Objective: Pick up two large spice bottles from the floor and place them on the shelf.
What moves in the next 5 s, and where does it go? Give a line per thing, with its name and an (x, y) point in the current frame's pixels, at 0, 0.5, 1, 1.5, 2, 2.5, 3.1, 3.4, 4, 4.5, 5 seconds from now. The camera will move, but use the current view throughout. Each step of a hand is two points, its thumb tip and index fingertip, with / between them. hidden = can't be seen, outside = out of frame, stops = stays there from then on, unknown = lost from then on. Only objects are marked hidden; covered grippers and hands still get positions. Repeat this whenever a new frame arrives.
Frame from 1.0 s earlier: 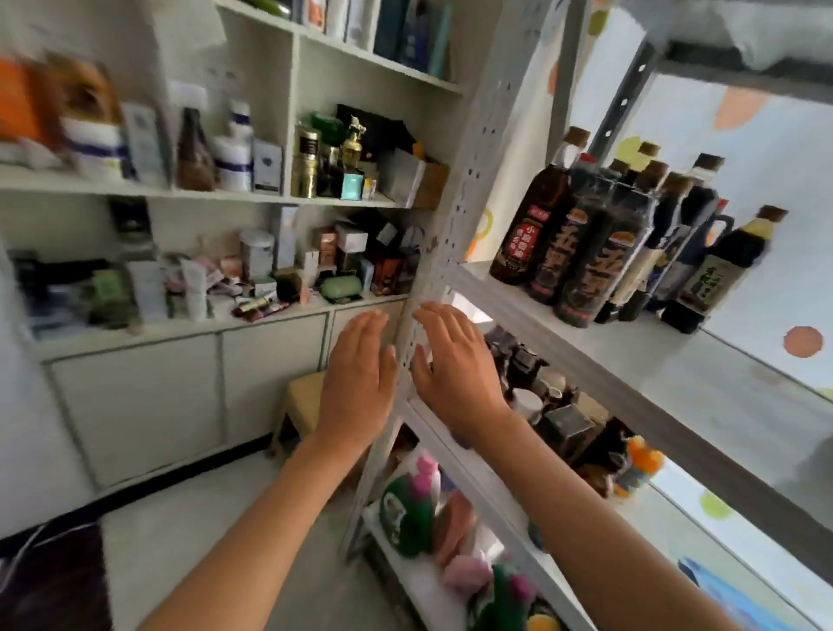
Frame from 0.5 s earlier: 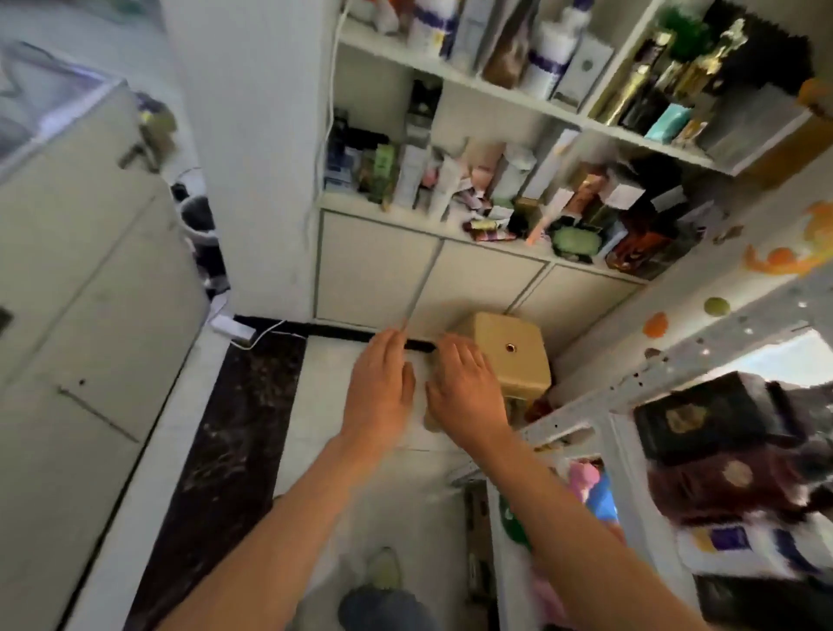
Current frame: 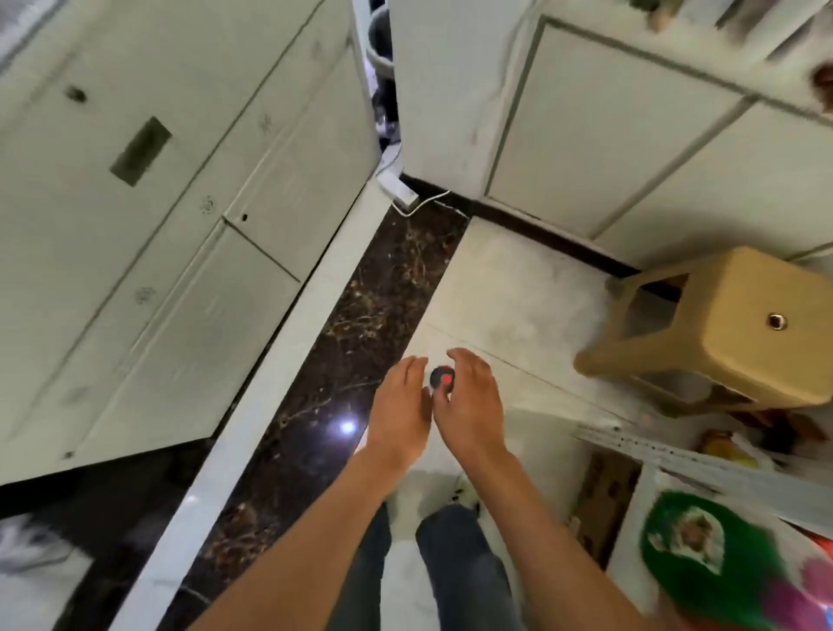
sesame oil bottle with red label and gold cap: hidden (400, 383) (401, 387) (412, 407) (464, 416) outside hidden hidden hidden hidden hidden
dark vinegar jug with red cap and handle: (442, 379) (442, 379) (439, 379) (453, 418) (508, 447) hidden hidden hidden hidden hidden hidden
left hand: (426, 388)/(421, 360) (396, 407)/(404, 380) (398, 390)/(394, 381) (405, 415)/(407, 406) (466, 424)/(469, 399) outside unknown
right hand: (438, 378)/(450, 348) (445, 409)/(446, 384) (435, 382)/(446, 372) (445, 416)/(450, 412) (512, 428)/(529, 432) unknown

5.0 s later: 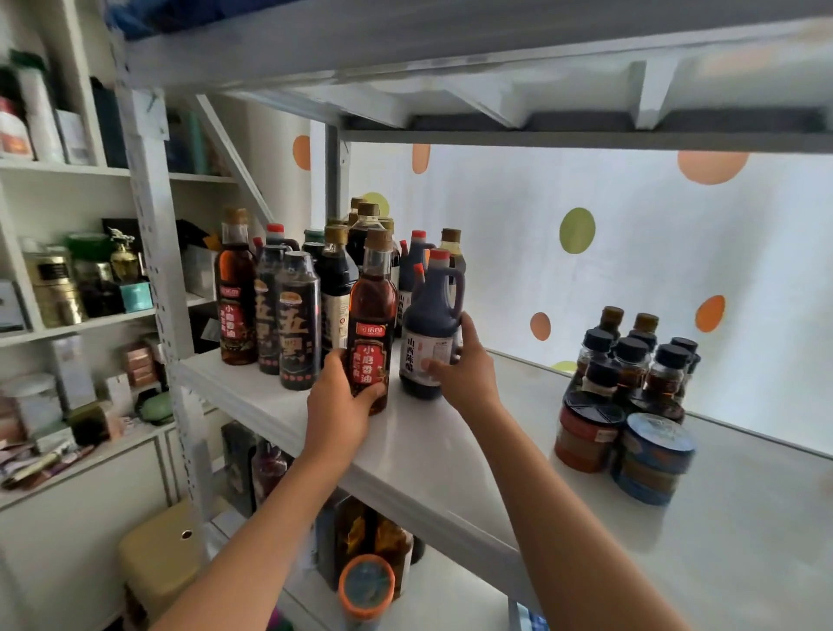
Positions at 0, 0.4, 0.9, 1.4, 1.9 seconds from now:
sesame oil bottle with red label and gold cap: (371, 325) (378, 316) (383, 306) (388, 300) (394, 296)
dark vinegar jug with red cap and handle: (429, 329) (429, 306) (417, 298) stops
left hand: (384, 384)/(350, 349) (393, 370)/(360, 337) (396, 356)/(363, 335) (399, 349)/(370, 330) (399, 347)/(367, 322)
right hand: (429, 366)/(460, 313) (424, 335)/(450, 292) (409, 331)/(426, 317) (418, 347)/(429, 335) (438, 366)/(435, 348)

